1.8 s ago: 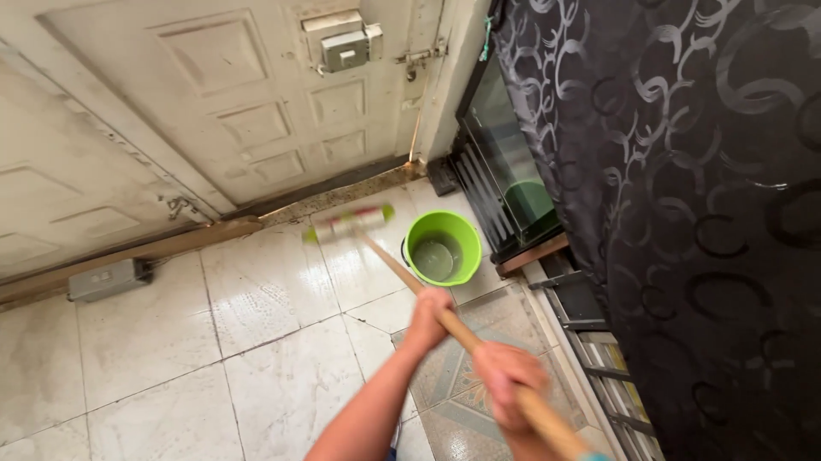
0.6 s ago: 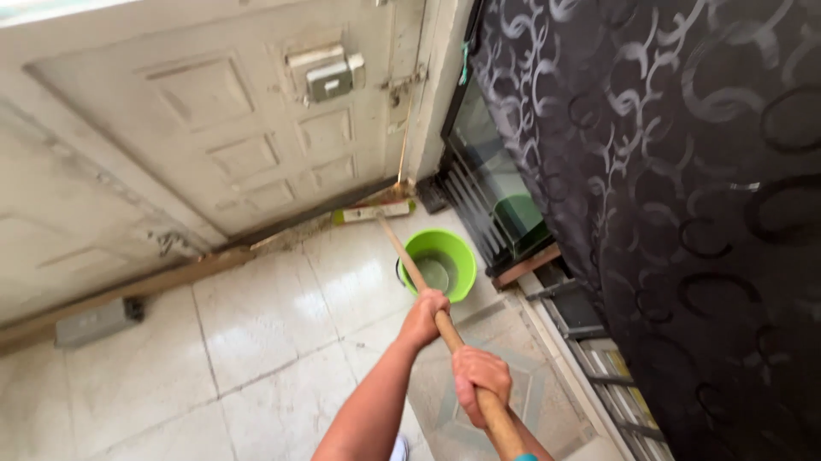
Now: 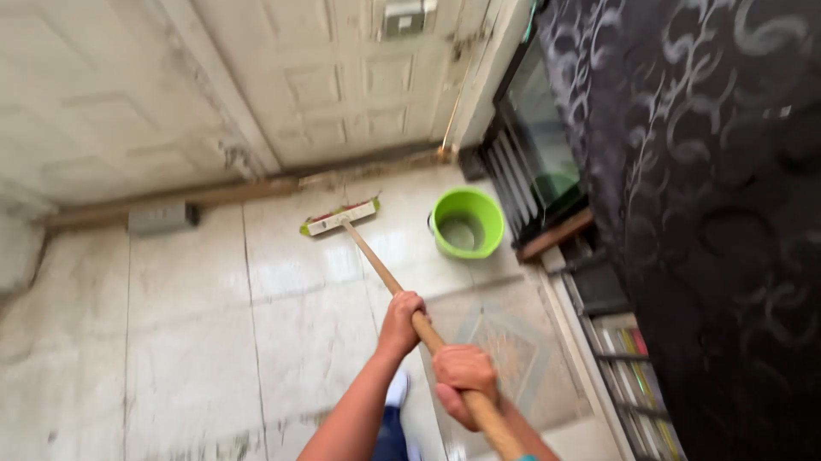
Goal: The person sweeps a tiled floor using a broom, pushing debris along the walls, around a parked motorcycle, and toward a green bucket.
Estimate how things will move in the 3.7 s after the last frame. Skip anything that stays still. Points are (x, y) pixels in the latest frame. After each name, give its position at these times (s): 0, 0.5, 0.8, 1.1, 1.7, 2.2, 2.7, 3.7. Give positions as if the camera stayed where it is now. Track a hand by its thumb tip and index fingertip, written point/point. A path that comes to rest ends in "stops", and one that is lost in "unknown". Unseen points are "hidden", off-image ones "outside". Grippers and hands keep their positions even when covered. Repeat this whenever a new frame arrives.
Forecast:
wooden-handled broom with green and white head: (386, 278) (316, 368) (311, 458) outside outside outside outside (493, 437)
left hand: (426, 317)/(422, 320) (387, 380)/(379, 385) (412, 446)/(415, 445) outside outside outside outside (511, 441)/(510, 450)
right hand: (432, 386)/(449, 394) outside outside outside outside outside outside outside

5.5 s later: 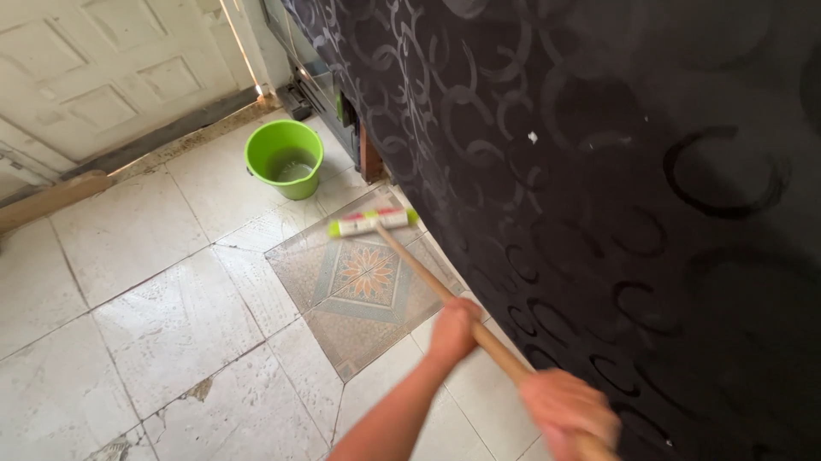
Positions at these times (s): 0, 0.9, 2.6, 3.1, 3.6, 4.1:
wooden-handled broom with green and white head: (430, 279) outside outside (541, 404) (493, 413) outside
left hand: (467, 331)/(472, 329) (468, 437)/(472, 439) outside (559, 418)/(569, 412) (505, 430)/(514, 419) outside
right hand: (541, 419)/(547, 434) outside outside outside outside outside

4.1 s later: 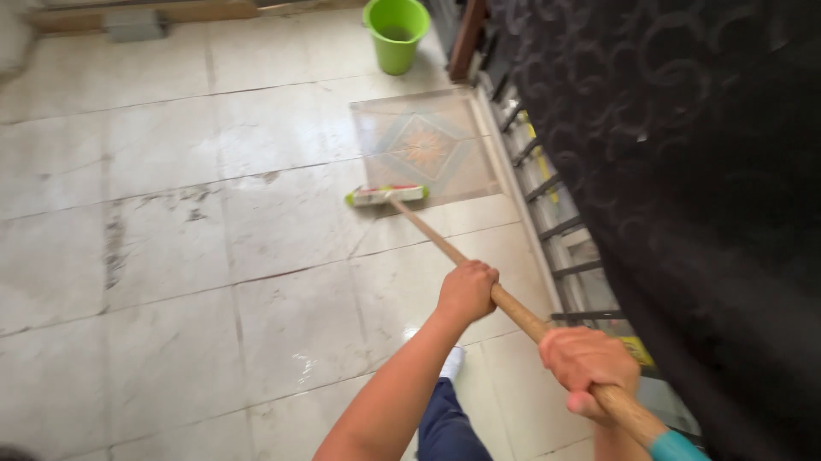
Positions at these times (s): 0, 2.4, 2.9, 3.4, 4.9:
wooden-handled broom with green and white head: (443, 245) outside outside outside outside
left hand: (488, 296)/(488, 288) outside outside outside outside
right hand: (566, 402)/(577, 390) outside outside outside outside

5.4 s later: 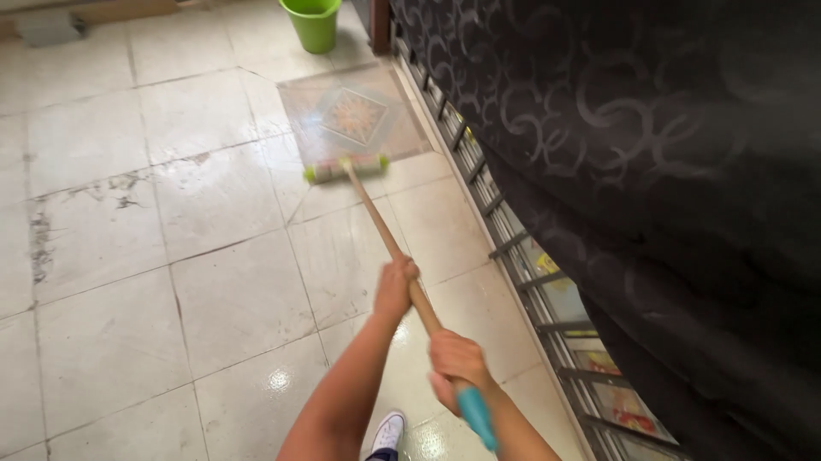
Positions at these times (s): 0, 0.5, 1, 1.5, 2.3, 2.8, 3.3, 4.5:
wooden-handled broom with green and white head: (390, 243) (470, 236) (513, 344) outside outside outside outside outside
left hand: (415, 280)/(419, 283) (490, 293)/(488, 294) (518, 383)/(514, 394) outside outside outside outside outside
right hand: (444, 353)/(440, 320) (513, 369)/(534, 386) outside outside outside outside outside outside

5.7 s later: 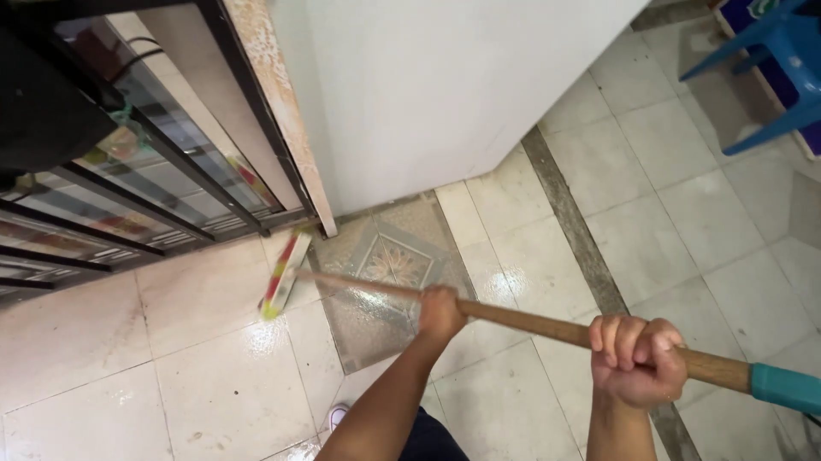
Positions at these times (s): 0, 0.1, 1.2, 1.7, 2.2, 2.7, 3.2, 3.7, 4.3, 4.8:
wooden-handled broom with green and white head: (385, 289) (392, 282) (443, 259) (401, 259) (368, 253) (401, 259) (400, 295) (443, 285) (489, 358) (686, 393)
left hand: (461, 311)/(458, 310) (459, 311)/(461, 306) (500, 273)/(494, 273) (443, 276)/(437, 273) (407, 275)/(404, 277) (419, 272)/(417, 267) (415, 279)/(417, 279) (465, 262)/(471, 265) (487, 299)/(480, 298) (586, 306)/(600, 310)
right hand: (655, 342)/(643, 361) (656, 356)/(641, 376) (702, 225)/(689, 244) (604, 224)/(603, 243) (550, 237)/(548, 252) (572, 265)/(565, 273) (604, 314)/(605, 307) (709, 308)/(684, 303) (657, 277)/(659, 276) outside

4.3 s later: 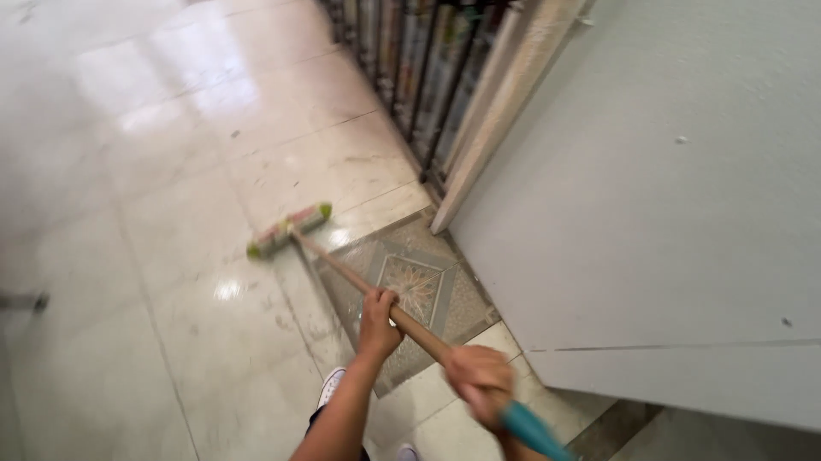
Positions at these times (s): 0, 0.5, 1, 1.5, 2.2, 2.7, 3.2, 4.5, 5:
wooden-handled broom with green and white head: (349, 274) (335, 430) outside outside outside outside (609, 406) outside outside
left hand: (402, 319)/(402, 304) (412, 387)/(411, 406) outside outside outside outside (657, 435)/(669, 453) outside outside
right hand: (457, 382)/(461, 395) outside outside outside outside outside outside outside outside

